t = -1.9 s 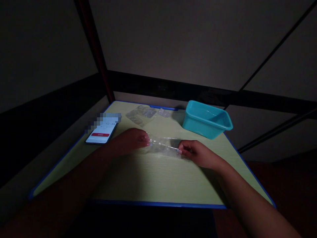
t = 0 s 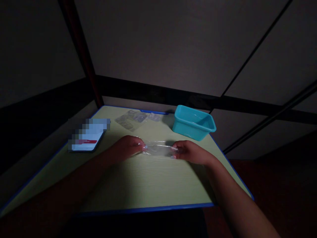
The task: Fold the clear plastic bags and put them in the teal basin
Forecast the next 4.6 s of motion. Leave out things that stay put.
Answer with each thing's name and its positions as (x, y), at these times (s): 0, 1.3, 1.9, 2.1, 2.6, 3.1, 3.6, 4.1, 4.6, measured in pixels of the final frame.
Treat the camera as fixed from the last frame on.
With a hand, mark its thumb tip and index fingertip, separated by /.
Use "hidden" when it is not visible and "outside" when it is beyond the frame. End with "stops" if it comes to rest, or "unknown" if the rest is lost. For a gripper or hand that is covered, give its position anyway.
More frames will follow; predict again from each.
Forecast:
left hand: (147, 147)/(144, 153) (148, 139)/(144, 144) (149, 145)/(146, 146) (149, 143)/(147, 146) (153, 140)/(150, 143) (151, 147)/(147, 148) (153, 141)/(150, 144) stops
right hand: (172, 157)/(173, 155) (176, 146)/(182, 150) (177, 147)/(177, 149) (176, 145)/(178, 148) (178, 146)/(179, 148) (179, 146)/(179, 148) (180, 146)/(180, 148) (180, 145)/(180, 148) (181, 145)/(178, 145)

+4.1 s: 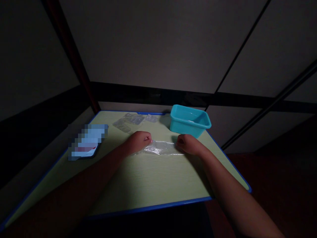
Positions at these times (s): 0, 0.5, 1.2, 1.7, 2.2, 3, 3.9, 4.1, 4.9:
clear plastic bag: (161, 148) (161, 148) (161, 147) (161, 147) (161, 147) (159, 147) (157, 147) stops
left hand: (152, 141)/(150, 144) (151, 141)/(150, 143) (152, 139)/(150, 142) (152, 139)/(150, 142) (152, 139)/(150, 141) (152, 140)/(151, 141) (149, 133)/(145, 134) (148, 135)/(142, 137) (127, 155)/(125, 154)
right hand: (178, 144)/(179, 146) (179, 144)/(176, 143) (179, 143)/(176, 142) (181, 142)/(176, 141) (180, 142)/(176, 140) (171, 148)/(167, 143) unknown

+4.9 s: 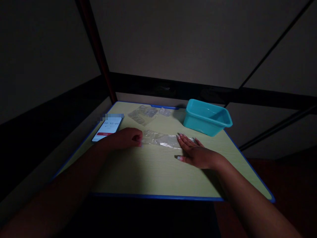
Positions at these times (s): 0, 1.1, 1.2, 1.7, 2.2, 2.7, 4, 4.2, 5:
clear plastic bag: (167, 140) (168, 141) (167, 139) (166, 140) (163, 138) (162, 139) (168, 142) (167, 141) (174, 140)
left hand: (140, 145)/(138, 143) (179, 158)/(177, 139) (195, 165)/(186, 141) (200, 152)/(188, 136) (197, 148)/(182, 133) (197, 149)/(180, 135) (168, 150)/(161, 134) (161, 149)/(155, 133) (177, 147)/(175, 132)

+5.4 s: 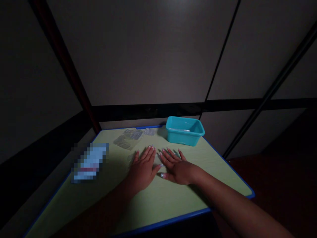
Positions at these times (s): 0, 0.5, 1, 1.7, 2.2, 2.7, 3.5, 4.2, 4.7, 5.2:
clear plastic bag: (157, 159) (158, 160) (151, 160) (155, 160) (155, 161) (151, 161) (160, 160) (156, 160) (152, 159) (152, 159)
left hand: (158, 164)/(157, 151) (154, 164)/(152, 151) (147, 157)/(148, 146) (147, 159)/(147, 148) (148, 157)/(146, 146) (147, 158)/(146, 147) (164, 165)/(160, 149) (159, 166)/(153, 152) (144, 164)/(138, 151) (164, 165)/(162, 151)
right hand: (161, 176)/(160, 154) (164, 163)/(164, 149) (157, 188)/(150, 164) (162, 176)/(162, 157) (172, 166)/(173, 150) (153, 165)/(152, 151) (163, 165)/(162, 150) (159, 167)/(161, 150) stops

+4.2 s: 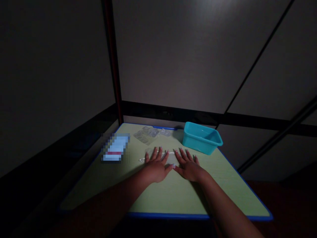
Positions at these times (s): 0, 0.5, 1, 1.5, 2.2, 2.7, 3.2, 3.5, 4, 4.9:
left hand: (174, 165)/(169, 152) (160, 159)/(155, 147) (179, 164)/(177, 152) (168, 158)/(159, 146) (170, 155)/(166, 141) (170, 150)/(172, 146) (172, 150)/(169, 154) (150, 131)/(159, 148) (170, 144)/(161, 151) (159, 135)/(154, 146)
right hand: (173, 166)/(175, 151) (172, 165)/(175, 150) (173, 167)/(176, 151) (171, 166)/(175, 150) (174, 161)/(175, 150) (185, 147)/(183, 144) (187, 146)/(185, 145) (201, 140)/(197, 145) (192, 142)/(197, 154) (182, 150)/(186, 159)

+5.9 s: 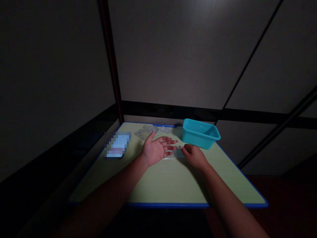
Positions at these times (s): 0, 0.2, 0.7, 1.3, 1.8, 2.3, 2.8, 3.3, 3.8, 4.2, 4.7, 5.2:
left hand: (159, 131)/(169, 141) (172, 147)/(167, 134) (169, 152)/(164, 137) (167, 153)/(166, 142) (166, 154)/(165, 145) (167, 156)/(165, 146) (168, 159)/(166, 147) unknown
right hand: (180, 147)/(184, 155) (180, 147)/(185, 155) (180, 147)/(185, 155) (177, 152)/(176, 143) (173, 159)/(174, 148) (184, 150)/(185, 149) (186, 152)/(191, 149) (185, 152)/(188, 154) (187, 152)/(189, 156) (187, 150)/(189, 155) (187, 146)/(189, 150) (187, 149)/(190, 151)

